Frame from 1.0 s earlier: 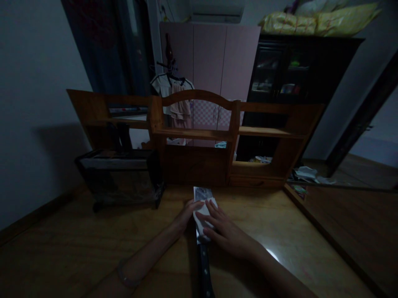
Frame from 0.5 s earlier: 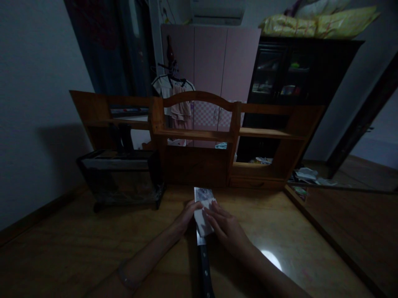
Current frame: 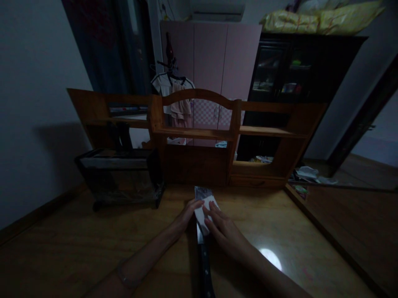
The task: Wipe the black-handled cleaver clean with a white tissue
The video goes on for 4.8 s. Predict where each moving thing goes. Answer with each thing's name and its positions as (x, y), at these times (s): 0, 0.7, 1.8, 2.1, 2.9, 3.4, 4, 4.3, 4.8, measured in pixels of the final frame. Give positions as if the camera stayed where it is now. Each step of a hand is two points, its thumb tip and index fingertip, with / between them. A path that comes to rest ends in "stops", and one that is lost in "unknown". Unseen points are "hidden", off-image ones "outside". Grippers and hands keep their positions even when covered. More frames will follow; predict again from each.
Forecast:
white tissue: (206, 214) (205, 214) (200, 217) (210, 209) (211, 207) (198, 220) (208, 208) (197, 221) (205, 210)
left hand: (203, 202)/(205, 203) (202, 201)/(203, 202) (195, 190)/(209, 198) (197, 189)/(211, 194) (197, 189)/(209, 192) (194, 190)/(210, 198) (196, 189)/(208, 191) (195, 189)/(211, 198) (194, 189)/(207, 191)
right hand: (208, 223)/(203, 208) (206, 227)/(203, 207) (206, 228)/(198, 209) (214, 216)/(210, 201) (210, 220)/(209, 199) (202, 233)/(195, 210) (209, 220)/(210, 197) (202, 236)/(195, 212) (208, 223)/(205, 202)

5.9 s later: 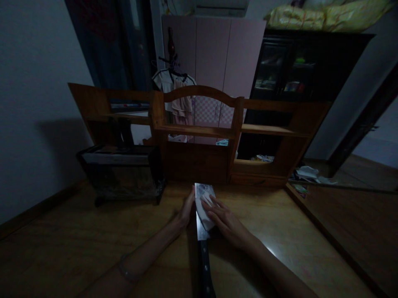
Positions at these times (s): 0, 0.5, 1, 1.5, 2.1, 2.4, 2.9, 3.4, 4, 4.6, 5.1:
white tissue: (206, 212) (211, 212) (200, 222) (209, 210) (208, 211) (211, 212) (198, 221) (205, 214) (197, 223) (207, 209) (214, 204)
right hand: (211, 216)/(202, 203) (215, 211)/(205, 200) (205, 227)/(193, 213) (213, 214)/(206, 200) (213, 215)/(203, 203) (214, 212)/(205, 201) (205, 231)/(191, 218) (209, 222)/(201, 206) (205, 233)/(194, 213) (210, 220)/(205, 201) (216, 211)/(214, 194)

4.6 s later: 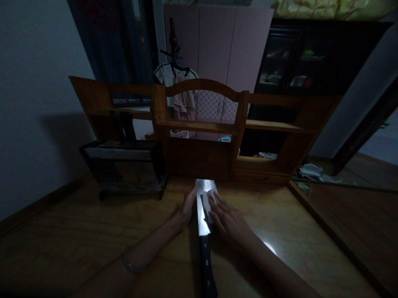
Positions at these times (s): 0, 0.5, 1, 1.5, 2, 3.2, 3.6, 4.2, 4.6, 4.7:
white tissue: (210, 204) (216, 200) (203, 212) (215, 203) (216, 202) (211, 205) (201, 217) (210, 205) (201, 217) (202, 215)
right hand: (213, 215)/(207, 197) (218, 207)/(216, 191) (209, 220)/(200, 204) (216, 209)/(212, 196) (219, 207)/(215, 192) (216, 211)/(209, 197) (208, 224)/(197, 208) (213, 215)/(208, 197) (208, 225)/(197, 208) (210, 223)/(199, 206)

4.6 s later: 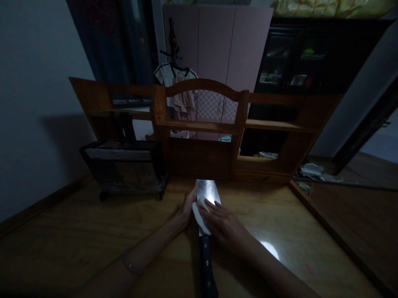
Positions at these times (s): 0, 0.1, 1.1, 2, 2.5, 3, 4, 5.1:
white tissue: (201, 217) (202, 215) (206, 209) (204, 211) (211, 203) (210, 205) (219, 198) (215, 199)
right hand: (209, 226)/(198, 208) (210, 223)/(199, 206) (212, 216)/(203, 200) (211, 222)/(201, 202) (214, 213)/(206, 196) (216, 214)/(208, 195) (221, 207)/(218, 191) (222, 210)/(214, 192)

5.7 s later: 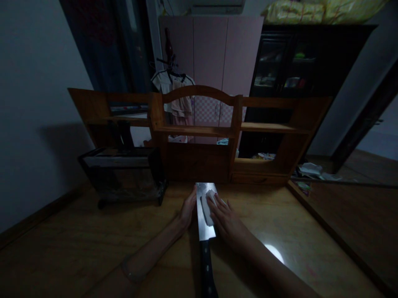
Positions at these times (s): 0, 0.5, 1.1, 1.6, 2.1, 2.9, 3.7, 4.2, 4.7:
black-handled cleaver: (206, 232) (212, 243) (215, 251) (211, 242) (208, 234) (208, 232) (205, 230) (205, 229) (208, 226)
white tissue: (208, 207) (221, 199) (214, 200) (224, 198) (204, 207) (214, 203) (204, 213) (212, 207) (216, 206)
left hand: (198, 188)/(209, 188) (213, 213)/(216, 206) (211, 220)/(214, 214) unknown
right hand: (213, 217)/(207, 199) (222, 207)/(219, 192) (218, 209)/(214, 193) (224, 205)/(223, 192) (211, 221)/(205, 201) (217, 212)/(212, 197) (210, 222)/(200, 206) (216, 213)/(209, 200) (219, 212)/(213, 200)

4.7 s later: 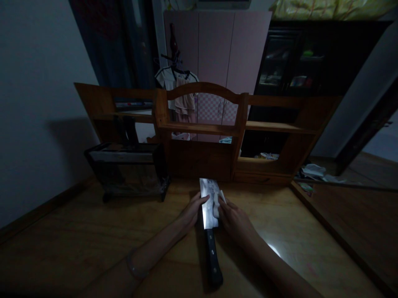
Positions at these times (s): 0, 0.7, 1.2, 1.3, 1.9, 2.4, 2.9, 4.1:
white tissue: (218, 204) (204, 215) (213, 209) (214, 209) (216, 204) (204, 215) (215, 208) (215, 205)
left hand: (211, 197)/(212, 190) (207, 193)/(206, 191) (208, 195)/(207, 189) (208, 195)/(208, 189) (204, 190)/(210, 190) (202, 188)/(210, 196) stops
right hand: (222, 209)/(216, 198) (211, 225)/(201, 208) (218, 216)/(210, 201) (220, 215)/(211, 200) (221, 213)/(214, 197) (211, 224)/(202, 208) (219, 215)/(211, 201) (220, 215)/(214, 198)

